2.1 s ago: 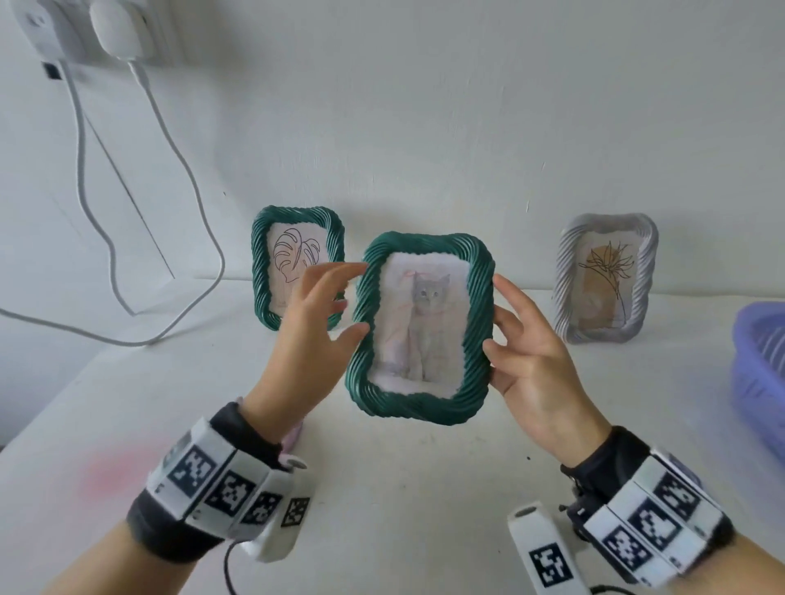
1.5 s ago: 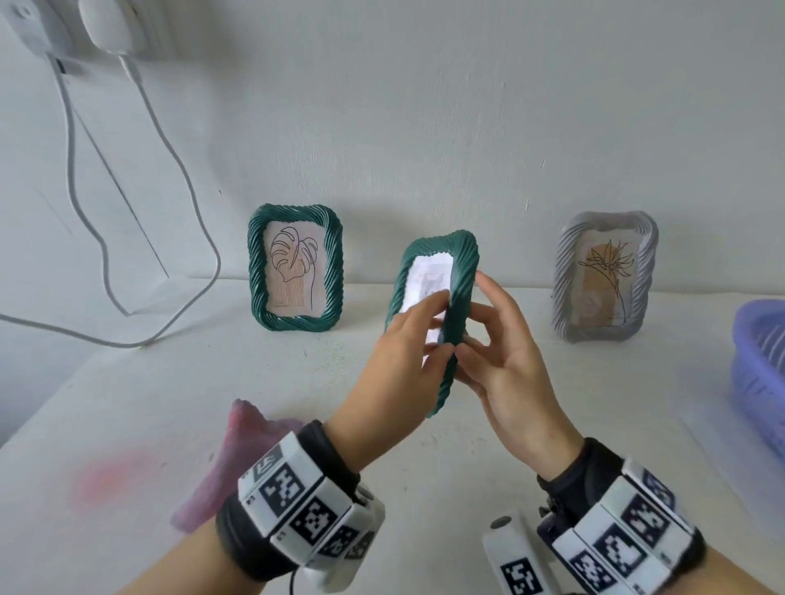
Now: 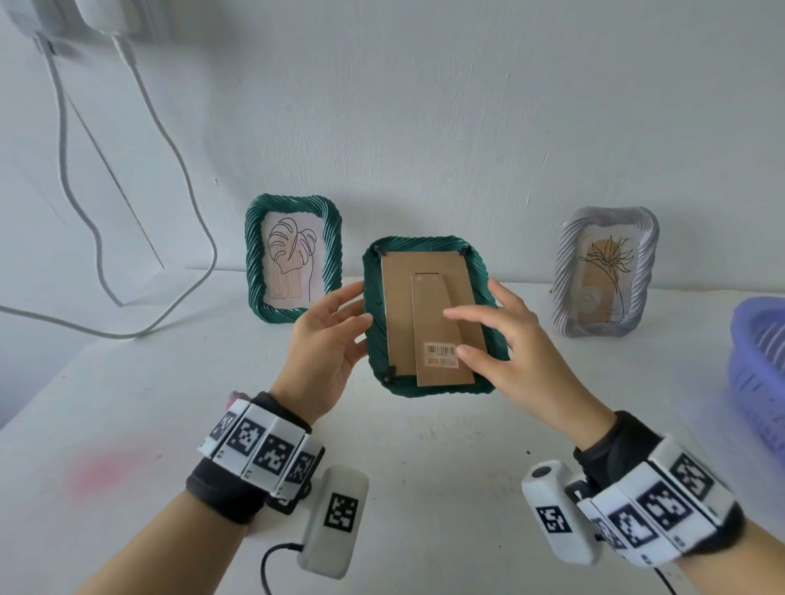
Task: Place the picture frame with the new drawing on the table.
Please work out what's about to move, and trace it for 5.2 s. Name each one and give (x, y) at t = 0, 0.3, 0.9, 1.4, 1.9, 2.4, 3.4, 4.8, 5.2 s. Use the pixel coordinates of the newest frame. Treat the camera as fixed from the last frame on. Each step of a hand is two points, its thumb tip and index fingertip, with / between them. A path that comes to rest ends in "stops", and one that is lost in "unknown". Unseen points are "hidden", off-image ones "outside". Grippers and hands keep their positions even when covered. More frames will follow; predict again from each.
green rope-pattern picture frame: (433, 317) (439, 324) (463, 419) (464, 446) (462, 446) (463, 446) (464, 447) (458, 444) (457, 443)
brown cardboard frame backing: (428, 318) (439, 326) (460, 417) (459, 444) (458, 444) (460, 445) (460, 445) stops
left hand: (370, 319)/(379, 283) (380, 328)/(391, 293) (414, 425)/(422, 384) (408, 464)/(413, 425) (414, 486)/(404, 406) (430, 503)/(402, 403) (418, 498)/(402, 408) (400, 439)/(413, 364) (401, 439)/(419, 372)
right hand: (453, 349)/(438, 312) (461, 365)/(444, 333) (489, 455)/(465, 419) (505, 485)/(467, 447) (502, 499)/(470, 452) (504, 492)/(471, 455) (516, 488)/(471, 456) (503, 419)/(480, 376) (503, 420)/(485, 377)

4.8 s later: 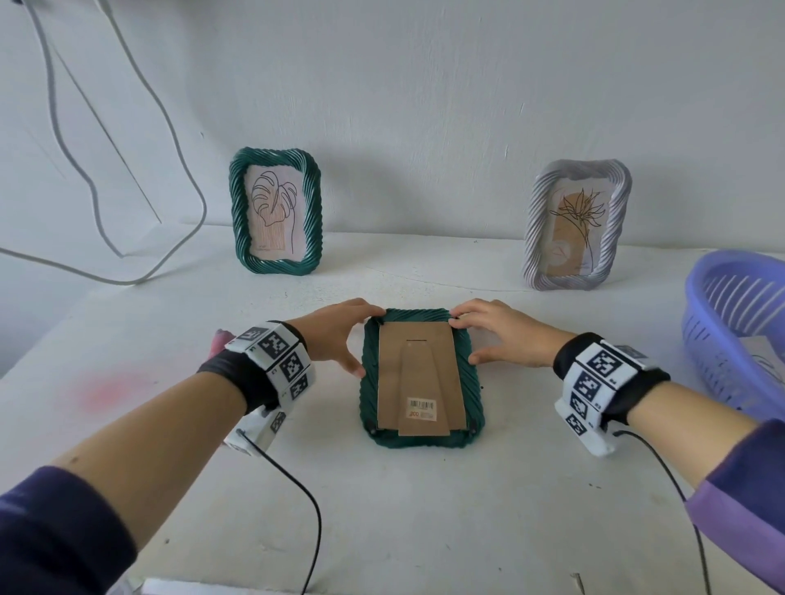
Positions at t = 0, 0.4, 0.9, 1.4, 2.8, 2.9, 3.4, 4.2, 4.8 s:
brown cardboard frame backing: (420, 377) (419, 376) (419, 376) (419, 376) (420, 373) (420, 373) (422, 371) (516, 357) (541, 378)
left hand: (367, 372)/(385, 309) (368, 373)/(389, 316) (369, 373)/(383, 325) (368, 368)/(378, 326) (373, 369)/(381, 333) (374, 367)/(381, 332) (383, 377)/(384, 331) (468, 358)/(478, 323) (501, 383)/(509, 353)
right hand: (463, 359)/(447, 321) (463, 359)/(452, 323) (463, 360)/(451, 322) (464, 358)/(452, 320) (428, 378)/(422, 349) (427, 377)/(423, 350) (431, 377)/(434, 325) (553, 344)/(558, 310) (580, 375)/(572, 350)

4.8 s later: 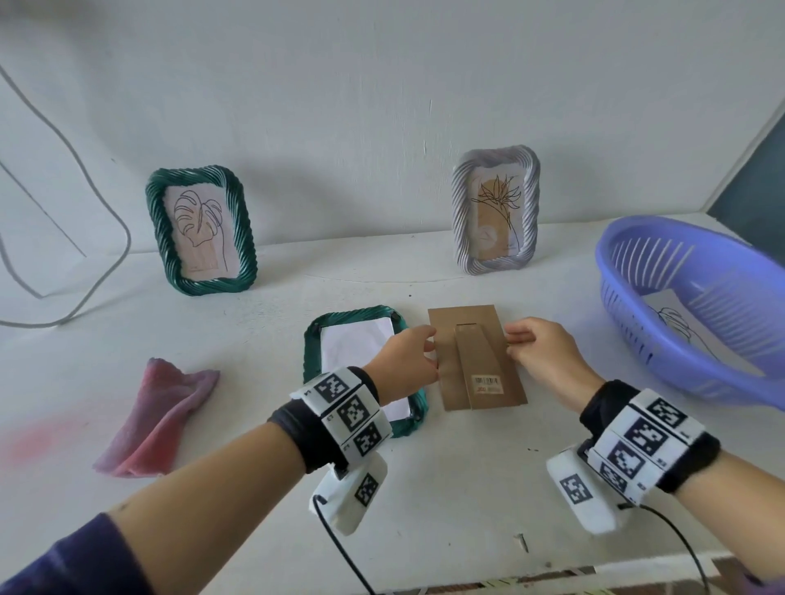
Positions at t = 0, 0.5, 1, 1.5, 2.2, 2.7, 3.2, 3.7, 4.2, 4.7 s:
cat picture sheet: (359, 353) (359, 353) (325, 389) (322, 386) (343, 379) (315, 358) (361, 343) (569, 329) (651, 343) (678, 349)
purple plastic basket: (699, 309) (699, 309) (699, 309) (699, 309) (699, 309) (699, 309) (699, 309) (699, 309) outside outside
left hand: (438, 367)/(445, 338) (374, 343)/(379, 316) (314, 389)/(320, 354) (324, 394)/(322, 353) (321, 397)/(321, 357) (324, 356)/(317, 320) (351, 341)/(351, 311) (485, 337)/(490, 304) (547, 355)/(549, 318) (581, 362)/(577, 326)
right hand: (513, 349)/(505, 327) (479, 327)/(471, 311) (398, 366)/(389, 344) (379, 360)/(384, 338) (401, 344)/(393, 331) (413, 315)/(392, 302) (437, 313)/(424, 300) (618, 324)/(604, 309) (698, 380)/(657, 325) (729, 365)/(678, 313)

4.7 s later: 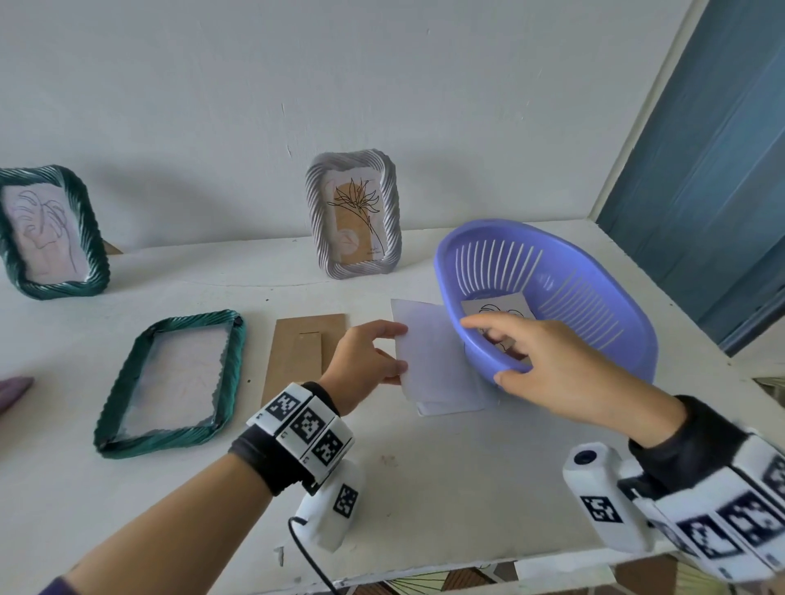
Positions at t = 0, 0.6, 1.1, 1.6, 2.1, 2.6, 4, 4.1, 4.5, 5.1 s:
cat picture sheet: (437, 352) (443, 363) (402, 351) stops
monstera leaf drawing sheet: (500, 317) (500, 317) (500, 317) (500, 317) (512, 344) (508, 334) (257, 247) (187, 248) outside outside
purple plastic basket: (547, 307) (543, 307) (538, 318) (544, 322) (537, 322) (539, 322) (464, 305) stops
left hand: (400, 366)/(405, 330) (418, 371)/(421, 335) (433, 303)/(411, 269) (468, 333)/(451, 281) (465, 331)/(445, 280) (467, 329)/(444, 279) (239, 245)/(242, 250) (191, 254)/(193, 263) (66, 261)/(95, 266) (53, 297)/(44, 251)
right hand: (495, 368)/(453, 316) (484, 379)/(445, 327) (491, 358)/(455, 308) (500, 292)/(466, 278) (505, 312)/(464, 290) (506, 281)/(480, 276) (298, 156)/(295, 121) (244, 180)/(240, 143) (51, 282)/(50, 214) (115, 266)/(68, 234)

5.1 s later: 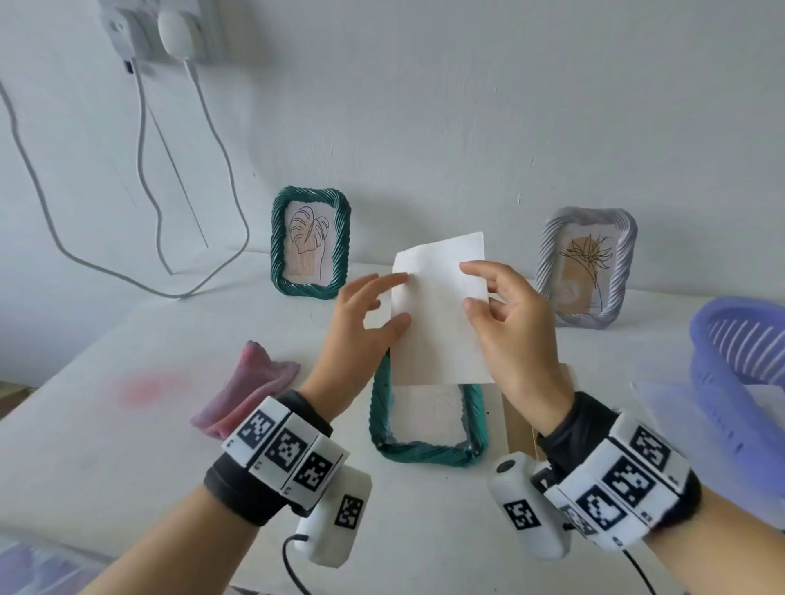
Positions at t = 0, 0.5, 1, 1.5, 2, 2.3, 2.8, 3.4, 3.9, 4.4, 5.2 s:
brown cardboard frame backing: (527, 420) (527, 420) (527, 420) (527, 420) (527, 420) (527, 420) (527, 420) (546, 409) (545, 396) (514, 357) (429, 389)
monstera leaf drawing sheet: (442, 312) (422, 381) (421, 399) (422, 398) (422, 396) (423, 397) (462, 396) (462, 396) (462, 396) (462, 396) hidden
left hand: (406, 312)/(410, 273) (401, 379)/(409, 341) (408, 413)/(410, 359) (409, 415)/(406, 362) (408, 412)/(406, 359) (406, 405)/(406, 349) (495, 399)/(507, 370) (486, 395)/(509, 370) (486, 398)/(510, 370) (469, 364)/(472, 337) (384, 392)/(394, 369)
right hand: (471, 297)/(457, 266) (453, 384)/(451, 346) (445, 406)/(449, 366) (446, 404)/(449, 367) (446, 402)/(451, 366) (452, 394)/(455, 356) (572, 405)/(568, 378) (595, 410)/(582, 393) (574, 392)/(565, 366) (552, 368)/(554, 339) (464, 382)/(463, 364)

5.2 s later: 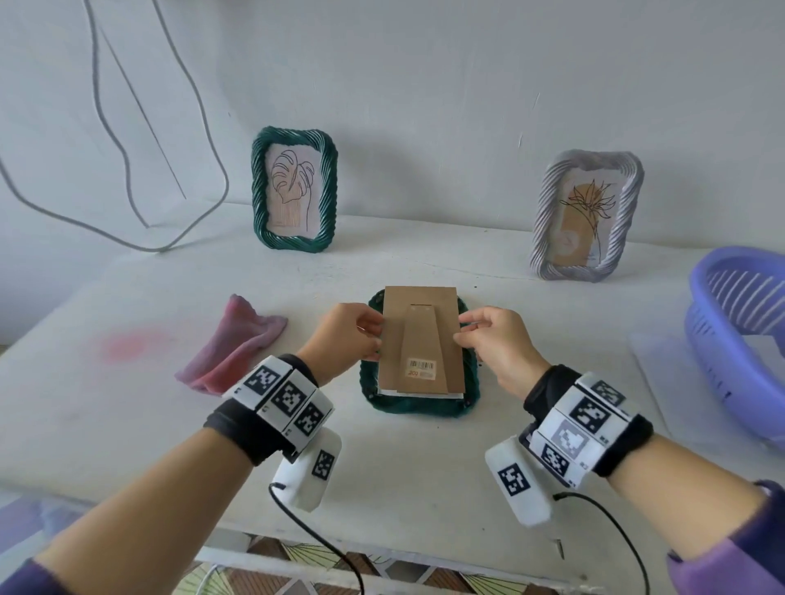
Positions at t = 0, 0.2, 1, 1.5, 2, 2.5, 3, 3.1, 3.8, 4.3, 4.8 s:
left hand: (374, 345)/(385, 323) (370, 346)/(387, 326) (371, 341)/(386, 327) (392, 325)/(394, 312) (432, 356)/(425, 311) (431, 360)/(427, 311) (432, 360)/(428, 311) (431, 359)/(429, 312) (430, 358)/(429, 309) (380, 330)/(373, 298) (375, 330)/(378, 301)
right hand: (456, 335)/(456, 316) (456, 337)/(457, 322) (456, 342)/(453, 329) (462, 330)/(454, 318) (456, 333)/(458, 301) (455, 331)/(454, 300) (455, 330)/(456, 302) (454, 331)/(452, 302) (430, 357)/(425, 332) (421, 366)/(421, 335) (420, 367)/(420, 334)

